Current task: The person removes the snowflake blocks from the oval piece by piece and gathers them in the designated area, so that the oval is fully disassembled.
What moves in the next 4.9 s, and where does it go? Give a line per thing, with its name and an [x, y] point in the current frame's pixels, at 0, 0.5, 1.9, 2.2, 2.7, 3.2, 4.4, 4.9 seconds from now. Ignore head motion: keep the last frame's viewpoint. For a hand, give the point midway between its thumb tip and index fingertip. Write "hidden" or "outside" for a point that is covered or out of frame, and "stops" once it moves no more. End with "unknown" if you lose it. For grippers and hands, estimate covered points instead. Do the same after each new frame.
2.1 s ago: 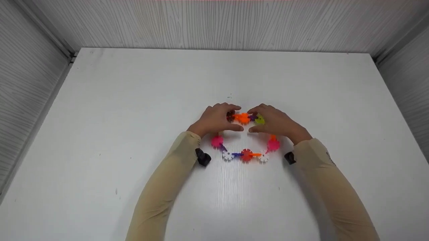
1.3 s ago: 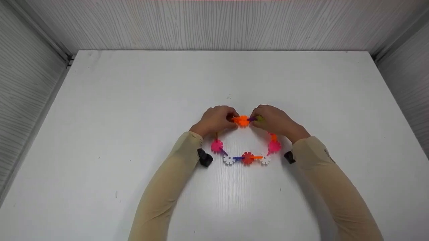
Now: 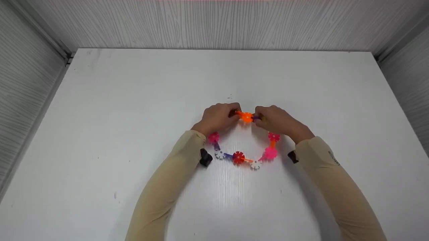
right hand: [253, 119] [253, 120] [245, 118] [248, 118] [248, 122] stops

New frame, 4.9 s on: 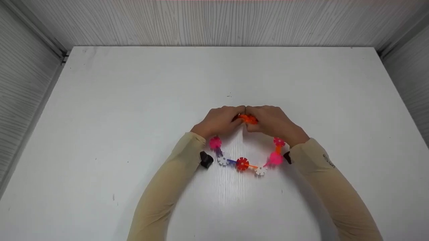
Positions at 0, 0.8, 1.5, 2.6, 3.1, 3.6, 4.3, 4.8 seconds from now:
brown snowflake block: hidden [227, 112] [229, 114] [235, 114] [236, 115] [235, 116] [238, 116] [239, 113]
left hand: [240, 117] [230, 113] [231, 115] [238, 115] stops
right hand: [245, 120] [254, 120] [256, 125] [241, 115] [240, 115] [239, 116] [244, 119] [244, 116]

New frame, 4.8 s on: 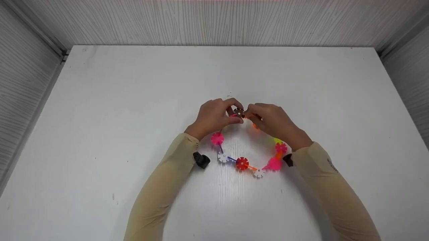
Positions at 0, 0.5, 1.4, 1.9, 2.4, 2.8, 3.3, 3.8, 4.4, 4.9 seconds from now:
multicolored snowflake block chain: [242, 163] [244, 164] [242, 158] [234, 158] [236, 157] [236, 157] [239, 158] [239, 158] [234, 156] [234, 158]
orange snowflake block: [247, 116] [248, 116] [262, 109] [283, 107] [290, 107] [291, 108] [292, 112] stops
brown snowflake block: [239, 112] [240, 113] [230, 105] [225, 109] [227, 108] [229, 109] [229, 112] [232, 113] stops
pink snowflake block: [233, 115] [234, 116] [224, 109] [219, 111] [222, 112] [223, 114] [224, 116] [225, 116] [226, 115] [226, 118]
left hand: [239, 113] [240, 113] [231, 106] [226, 108] [228, 108] [228, 108] [226, 111] [229, 113] [229, 112] [226, 115]
right hand: [244, 116] [245, 116] [260, 107] [279, 103] [287, 103] [288, 103] [288, 106] [289, 107] [289, 108] [294, 98]

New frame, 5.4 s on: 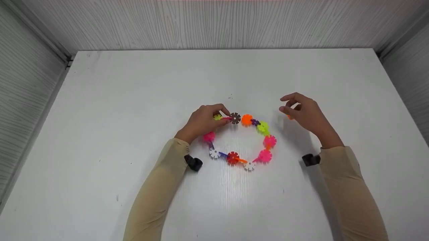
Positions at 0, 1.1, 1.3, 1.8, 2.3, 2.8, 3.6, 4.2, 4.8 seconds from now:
brown snowflake block: [235, 118] [238, 118] [239, 119] [240, 120] [241, 119] [256, 113] [272, 109] [294, 105] [312, 107]
right hand: [277, 102] [244, 112] [239, 115] [235, 118] [235, 119] [249, 112] [266, 108] [287, 103] [305, 106]

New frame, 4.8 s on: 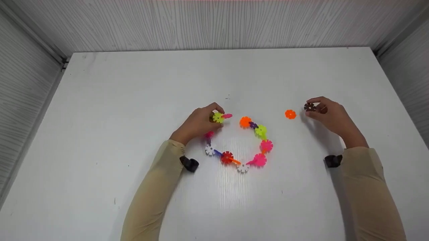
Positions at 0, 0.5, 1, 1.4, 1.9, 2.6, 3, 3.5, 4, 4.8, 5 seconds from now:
multicolored snowflake block chain: [227, 158] [223, 155] [224, 156] [224, 156] [224, 156] [226, 156] [227, 157] [228, 157] [228, 158] [226, 154] [212, 152]
pink snowflake block: [227, 116] [229, 117] [230, 119] [232, 117] [235, 119] [236, 118] [238, 118] [238, 119] [238, 119] [253, 109] [280, 105]
left hand: [221, 117] [223, 115] [221, 115] [221, 115] [225, 116] [227, 115] [227, 115] [229, 116] [229, 116] [223, 112] [212, 109]
right hand: [302, 105] [303, 112] [304, 112] [303, 108] [286, 102] [251, 107] [242, 111] [235, 115] [233, 116] [252, 108] [275, 102]

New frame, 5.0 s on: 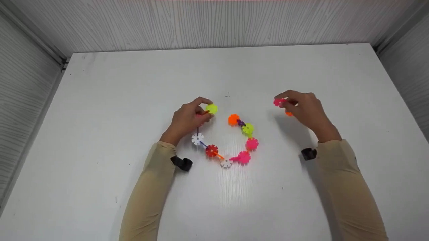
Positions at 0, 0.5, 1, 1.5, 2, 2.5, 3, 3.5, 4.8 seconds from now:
multicolored snowflake block chain: [212, 151] [217, 152] [218, 152] stops
pink snowflake block: [279, 102] [287, 108] [290, 113] [290, 119] [289, 121] [287, 123] stops
left hand: [212, 107] [218, 109] [220, 111] [220, 111] [221, 112] [221, 112] [221, 112] [220, 114] [222, 118]
right hand: [274, 99] [284, 103] [289, 108] [290, 114] [287, 117] [286, 118] [283, 111] [265, 109] [231, 116]

